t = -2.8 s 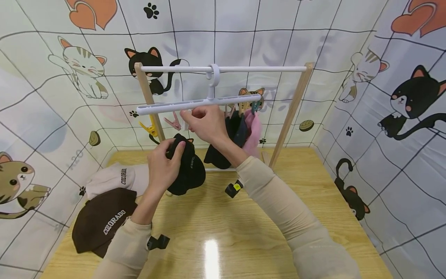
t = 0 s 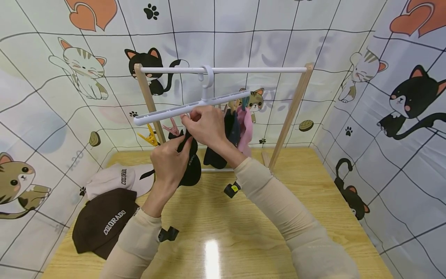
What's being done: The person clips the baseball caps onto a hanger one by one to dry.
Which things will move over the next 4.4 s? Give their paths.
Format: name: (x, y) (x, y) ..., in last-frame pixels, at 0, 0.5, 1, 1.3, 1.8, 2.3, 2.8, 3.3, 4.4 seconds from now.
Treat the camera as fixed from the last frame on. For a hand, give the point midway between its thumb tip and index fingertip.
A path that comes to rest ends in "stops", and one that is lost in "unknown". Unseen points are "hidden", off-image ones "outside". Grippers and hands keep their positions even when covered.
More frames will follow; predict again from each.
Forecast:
black baseball cap: (192, 165) (191, 164) (191, 162) (189, 157) (182, 156) (179, 152) (180, 158) stops
white hanger with colored clips: (200, 105) (200, 105) (197, 104) (194, 103) (192, 102) stops
left hand: (191, 135) (190, 133) (192, 134) (192, 135) (189, 139) (187, 144) (176, 149) (154, 154) (108, 183)
right hand: (188, 120) (187, 122) (186, 122) (183, 120) (182, 118) (186, 113) (186, 113) (181, 114) (166, 114)

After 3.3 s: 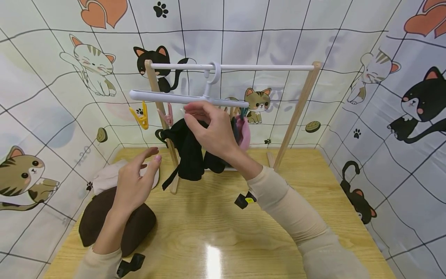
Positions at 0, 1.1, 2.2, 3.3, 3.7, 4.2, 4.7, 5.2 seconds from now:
brown Colorado baseball cap: (115, 219) (115, 219) (120, 219) (139, 225) (141, 225) (147, 222) (153, 218) (156, 215)
left hand: (161, 152) (114, 179) (101, 189) (127, 196) (130, 197) (139, 195) (144, 192) (149, 190)
right hand: (188, 112) (173, 112) (167, 115) (160, 115) (160, 110) (163, 111) (164, 111) (169, 115)

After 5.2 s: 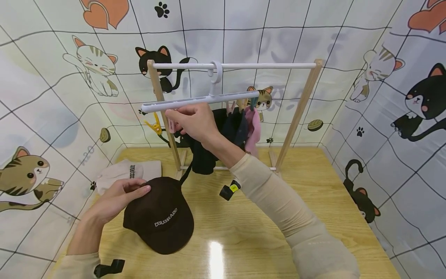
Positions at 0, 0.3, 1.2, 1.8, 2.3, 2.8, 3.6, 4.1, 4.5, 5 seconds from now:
brown Colorado baseball cap: (159, 214) (161, 210) (190, 187) (197, 165) (197, 158) (199, 161) stops
white hanger with colored clips: (208, 99) (212, 97) (238, 94) (243, 94) (243, 94) (240, 95) (237, 95) stops
left hand: (152, 189) (157, 187) (189, 167) (199, 144) (204, 138) (206, 135) (208, 133) (207, 132) stops
right hand: (171, 115) (176, 111) (200, 105) (206, 105) (206, 108) (205, 113) (205, 114) stops

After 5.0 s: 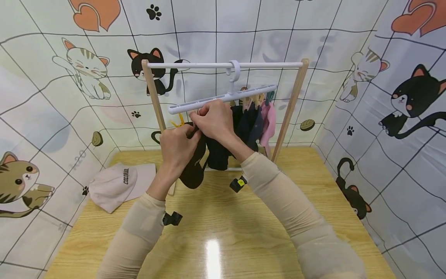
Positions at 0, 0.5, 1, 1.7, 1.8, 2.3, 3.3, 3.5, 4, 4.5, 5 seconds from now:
brown Colorado baseball cap: (194, 165) (192, 165) (196, 162) (198, 160) (198, 158) (193, 150) (184, 147) stops
left hand: (200, 131) (201, 130) (203, 130) (201, 131) (202, 132) (201, 137) (175, 152) (166, 156) (134, 167) (112, 175) (102, 179)
right hand: (198, 118) (196, 119) (197, 117) (198, 112) (199, 111) (198, 111) (190, 117) (186, 119) (180, 113) (174, 109) (170, 105)

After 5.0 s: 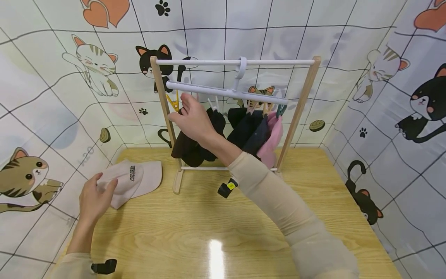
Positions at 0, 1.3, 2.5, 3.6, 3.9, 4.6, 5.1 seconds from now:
pale pinkish-white Colorado baseball cap: (130, 181) (137, 183) (147, 184) (139, 192) (149, 191) (172, 183) (188, 177)
white hanger with colored clips: (232, 93) (230, 93) (230, 95) (233, 95) (235, 95) (240, 93) (244, 93)
left hand: (109, 176) (112, 179) (126, 175) (136, 162) (141, 159) (171, 155) (190, 148)
right hand: (178, 103) (170, 103) (168, 102) (174, 113) (175, 114) (184, 119) (190, 121)

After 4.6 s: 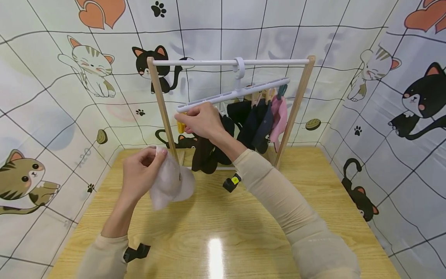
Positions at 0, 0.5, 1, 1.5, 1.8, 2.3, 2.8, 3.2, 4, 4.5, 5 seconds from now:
pale pinkish-white Colorado baseball cap: (169, 181) (184, 174) (187, 171) (188, 172) (188, 172) (190, 171) (190, 169) (190, 168) (187, 157) (185, 146) (181, 140)
left hand: (168, 155) (187, 148) (192, 147) (195, 146) (195, 147) (196, 145) (194, 140) (195, 137) (193, 128) (187, 121) (180, 115)
right hand: (181, 120) (187, 121) (191, 123) (193, 123) (194, 124) (195, 124) (194, 124) (193, 125) (203, 127) (223, 145) (235, 153)

